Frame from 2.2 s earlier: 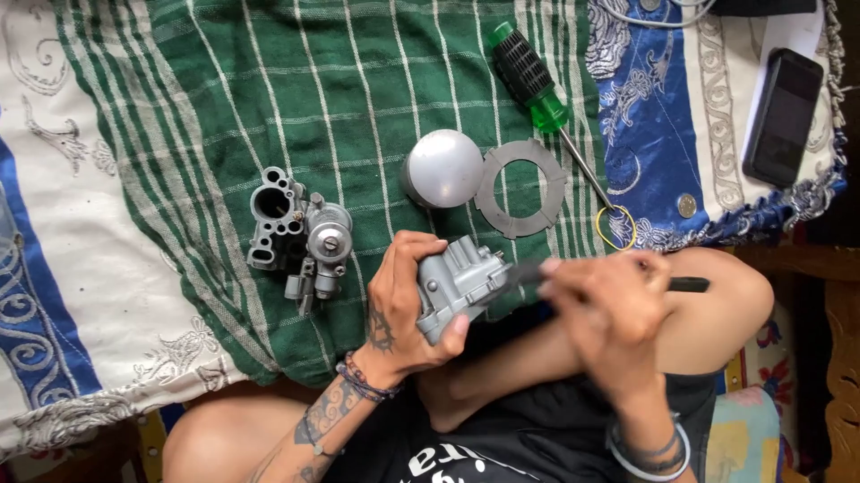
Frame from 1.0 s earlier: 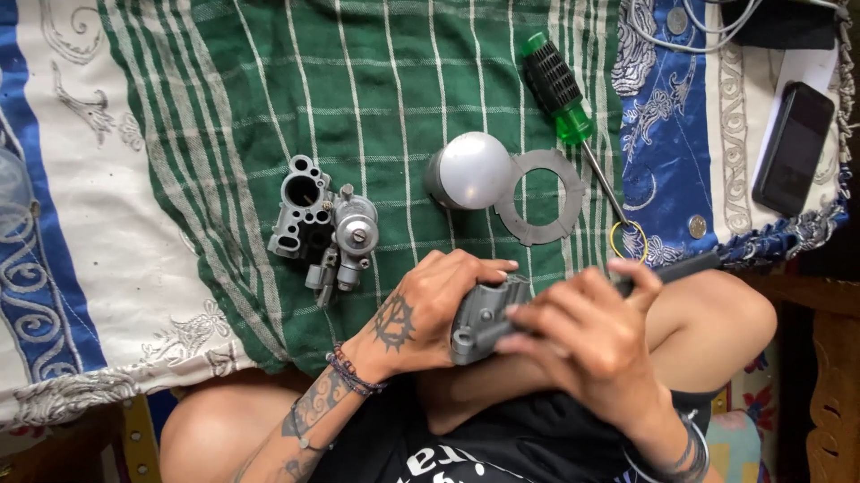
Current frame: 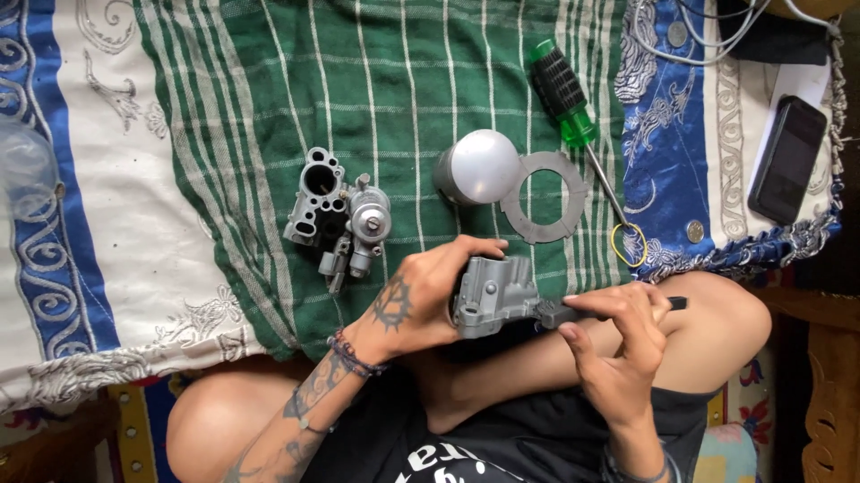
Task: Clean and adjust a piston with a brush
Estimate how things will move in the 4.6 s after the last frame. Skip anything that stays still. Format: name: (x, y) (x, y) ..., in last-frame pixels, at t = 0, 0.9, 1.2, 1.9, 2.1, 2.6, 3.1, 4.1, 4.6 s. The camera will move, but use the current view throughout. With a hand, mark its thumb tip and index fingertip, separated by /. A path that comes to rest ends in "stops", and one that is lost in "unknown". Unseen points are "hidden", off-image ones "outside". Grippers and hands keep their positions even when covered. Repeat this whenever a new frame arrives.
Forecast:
gray metal carburetor with oval flange: (494, 293) (504, 316) (487, 315) (473, 322) (470, 325) (480, 319) (485, 318) (486, 301) (488, 308)
dark long-handled brush: (609, 309) (662, 305) (642, 311) (578, 282) (577, 257) (603, 219) (619, 214) (593, 255) (660, 268)
left hand: (498, 318)/(498, 251) (507, 355)/(522, 270) (509, 348)/(506, 268) (489, 360)/(498, 289) (478, 360)/(500, 289) (478, 356)/(497, 280) (492, 351)/(496, 276) (489, 330)/(494, 257) (491, 337)/(488, 261)
right hand: (564, 319)/(571, 306) (631, 364)/(620, 316) (513, 417)/(539, 349) (485, 409)/(532, 367) (493, 382)/(541, 344) (506, 323)/(545, 283) (506, 313)/(549, 270) (555, 320)/(565, 267) (560, 331)/(591, 307)

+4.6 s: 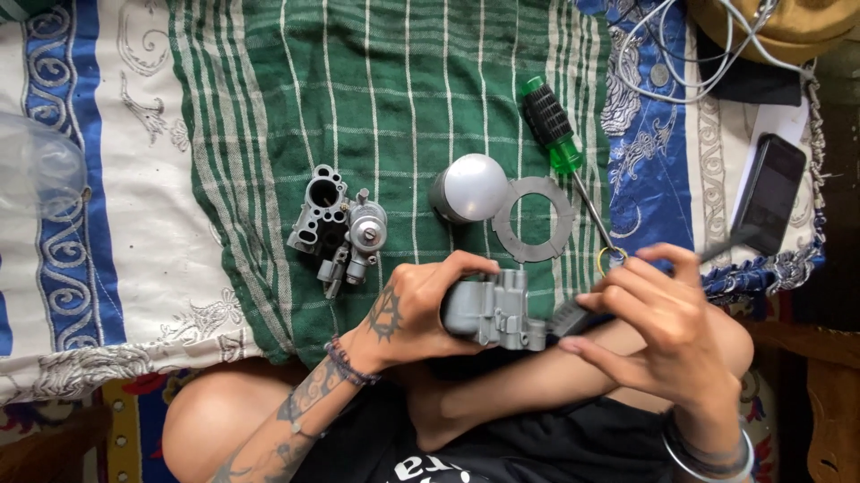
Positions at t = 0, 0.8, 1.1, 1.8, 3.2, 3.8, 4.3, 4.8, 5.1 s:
gray metal carburetor with oval flange: (492, 311) (440, 273) (477, 225) (449, 191) (479, 170) stops
dark long-handled brush: (652, 279) (528, 215) (611, 223) (582, 230) (601, 260) (595, 281) (600, 265) (596, 234) (586, 255)
silver metal piston: (470, 189) (501, 214) (573, 234) (558, 246) (504, 282) (503, 295) (502, 295) (512, 285) (510, 283)
left hand: (494, 342)/(493, 269) (476, 307)/(429, 253) (511, 228)/(455, 200) (497, 193)/(463, 148) (540, 324)/(488, 242) (516, 317)/(492, 254) (507, 320)/(493, 254) (538, 334)/(509, 257) (531, 332)/(503, 266)
right hand: (559, 336)/(589, 315) (481, 250)/(501, 181) (557, 268)/(582, 202) (551, 279)/(561, 212) (601, 275)/(579, 230) (535, 302)/(539, 287) (542, 284)/(551, 270) (534, 297)/(556, 261) (517, 319)/(548, 302)

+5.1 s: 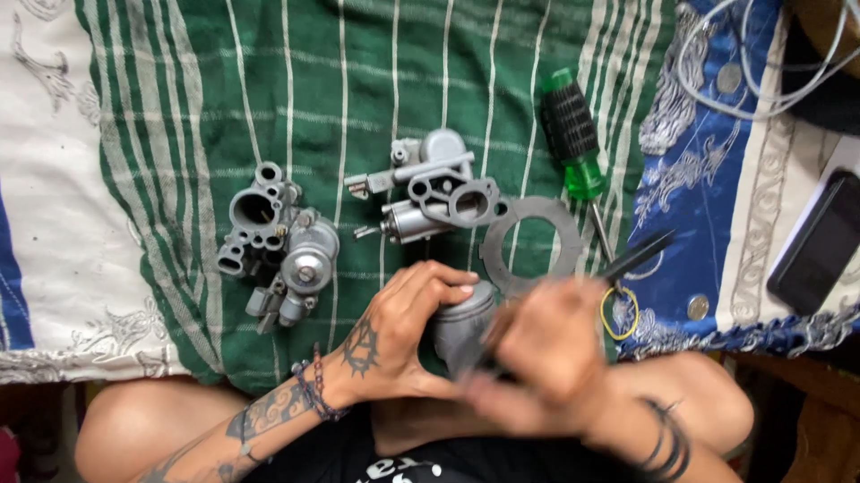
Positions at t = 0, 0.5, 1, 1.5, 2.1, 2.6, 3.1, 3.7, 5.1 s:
dark long-handled brush: (567, 307) (551, 316) (547, 315) (551, 314) (576, 266) (604, 252) (539, 279) (547, 279) (631, 240)
silver metal piston: (465, 329) (460, 332) (461, 331) (464, 331) (464, 328) (465, 309) (465, 324) (465, 321) (485, 329)
left hand: (476, 399)/(465, 300) (460, 405)/(461, 304) (463, 407)/(462, 302) (465, 407)/(465, 300) (484, 395)/(465, 293) (487, 372)/(451, 257) (484, 369)/(474, 273) (486, 378)/(474, 271) (471, 353)/(489, 292)
right hand: (466, 374)/(510, 355) (446, 406)/(481, 372) (445, 391)/(480, 366) (442, 393)/(484, 374) (481, 316)/(516, 303) (529, 301)/(552, 275) (457, 382)/(490, 342) (477, 386)/(496, 342) (524, 291)/(556, 275)

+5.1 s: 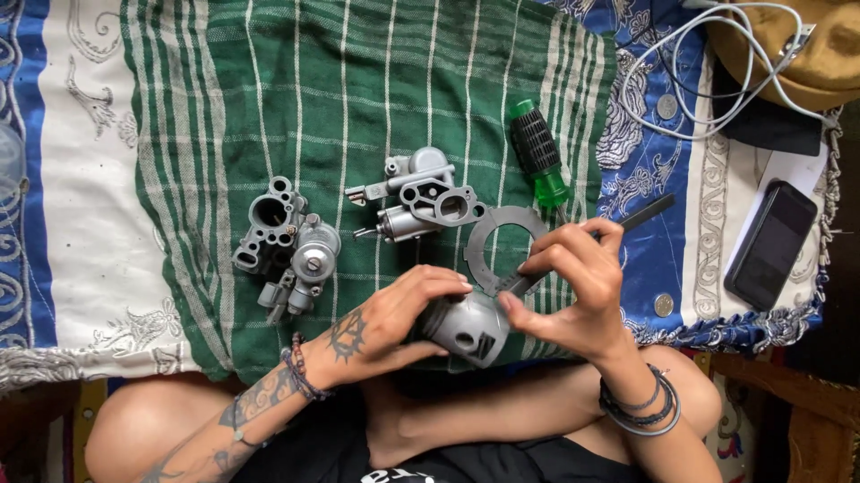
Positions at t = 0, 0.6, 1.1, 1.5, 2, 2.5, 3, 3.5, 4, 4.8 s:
dark long-handled brush: (587, 241) (503, 310) (518, 300) (561, 263) (536, 267) (508, 302) (546, 259) (530, 287) (501, 301) (574, 249)
silver metal piston: (465, 326) (451, 325) (449, 343) (451, 316) (450, 311) (446, 323) (447, 333) (444, 328) (445, 320) (454, 306)
left hand: (453, 350)/(466, 290) (446, 363)/(457, 284) (446, 363)/(463, 299) (429, 330)/(462, 285) (452, 349)/(465, 268) (443, 358)/(457, 290) (449, 362)/(454, 299) (444, 349)/(458, 297) (440, 339)/(459, 281) (436, 304)/(452, 289)
right hand: (499, 292)/(527, 276) (442, 395)/(478, 387) (454, 397)/(491, 371) (472, 337)/(499, 318) (466, 354)/(492, 334) (448, 399)/(480, 373) (471, 326)/(500, 305) (451, 369)/(472, 342) (425, 390)/(447, 376) (507, 306)/(524, 277)

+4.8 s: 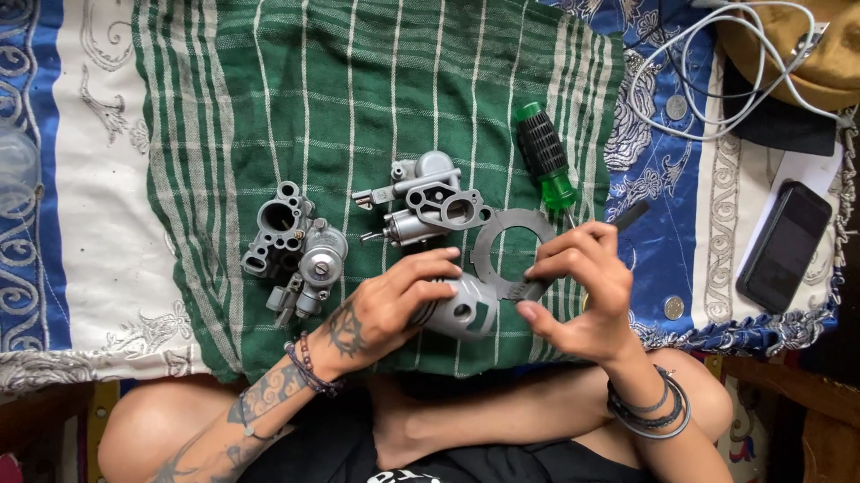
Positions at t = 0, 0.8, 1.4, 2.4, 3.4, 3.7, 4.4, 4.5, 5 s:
dark long-handled brush: (580, 250) (533, 288) (531, 301) (538, 280) (595, 236) (517, 292) (502, 315) (506, 305) (528, 290)
silver metal piston: (460, 307) (445, 323) (450, 323) (454, 342) (454, 333) (442, 327) (437, 328) (438, 325) (444, 329)
left hand: (442, 305)/(457, 290) (457, 361)/(458, 299) (459, 361)/(457, 296) (435, 347)/(466, 295) (445, 374)/(464, 288) (445, 376)/(461, 286) (442, 370)/(455, 295) (443, 374)/(457, 293) (447, 378)/(464, 291)
right hand: (513, 307)/(530, 278) (460, 367)/(483, 352) (468, 392)/(488, 379) (462, 376)/(490, 346) (515, 266)/(535, 247) (441, 369)/(466, 339) (432, 396)/(451, 370) (435, 388)/(454, 361) (452, 360)/(477, 337)

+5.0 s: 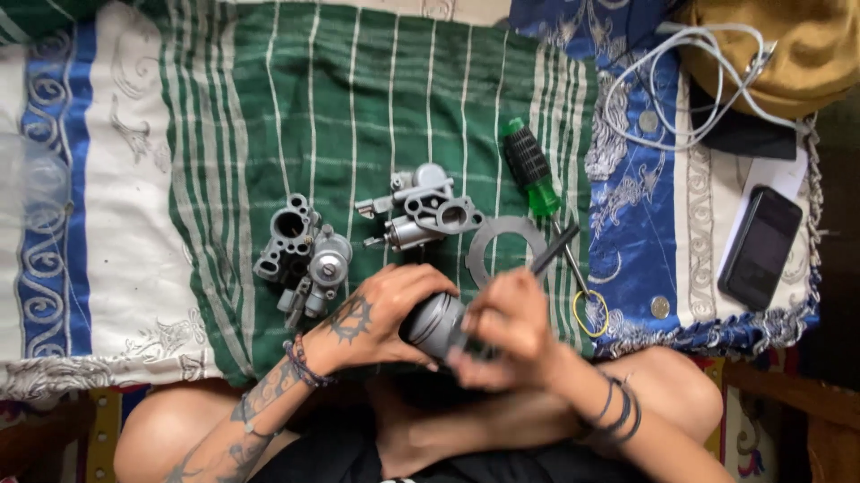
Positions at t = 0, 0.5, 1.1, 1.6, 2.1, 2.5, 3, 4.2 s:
dark long-handled brush: (517, 286) (508, 291) (563, 247) (532, 282) (512, 314) (511, 252) (515, 257) (541, 282)
silver metal piston: (441, 329) (441, 318) (442, 311) (444, 321) (448, 322) (444, 322) (441, 317) (444, 324)
left hand: (445, 376)/(458, 292) (446, 363)/(454, 282) (462, 360)/(451, 265) (459, 361)/(461, 286) (456, 360)/(461, 290) (457, 357)/(459, 289) (458, 356)/(459, 286) (453, 360)/(458, 292)
right hand: (448, 353)/(471, 332) (450, 373)/(467, 351) (506, 287)/(521, 266) (443, 367)/(464, 346) (431, 387)/(446, 371) (424, 316)/(443, 311) (425, 326)/(447, 310) (453, 362)/(476, 340)

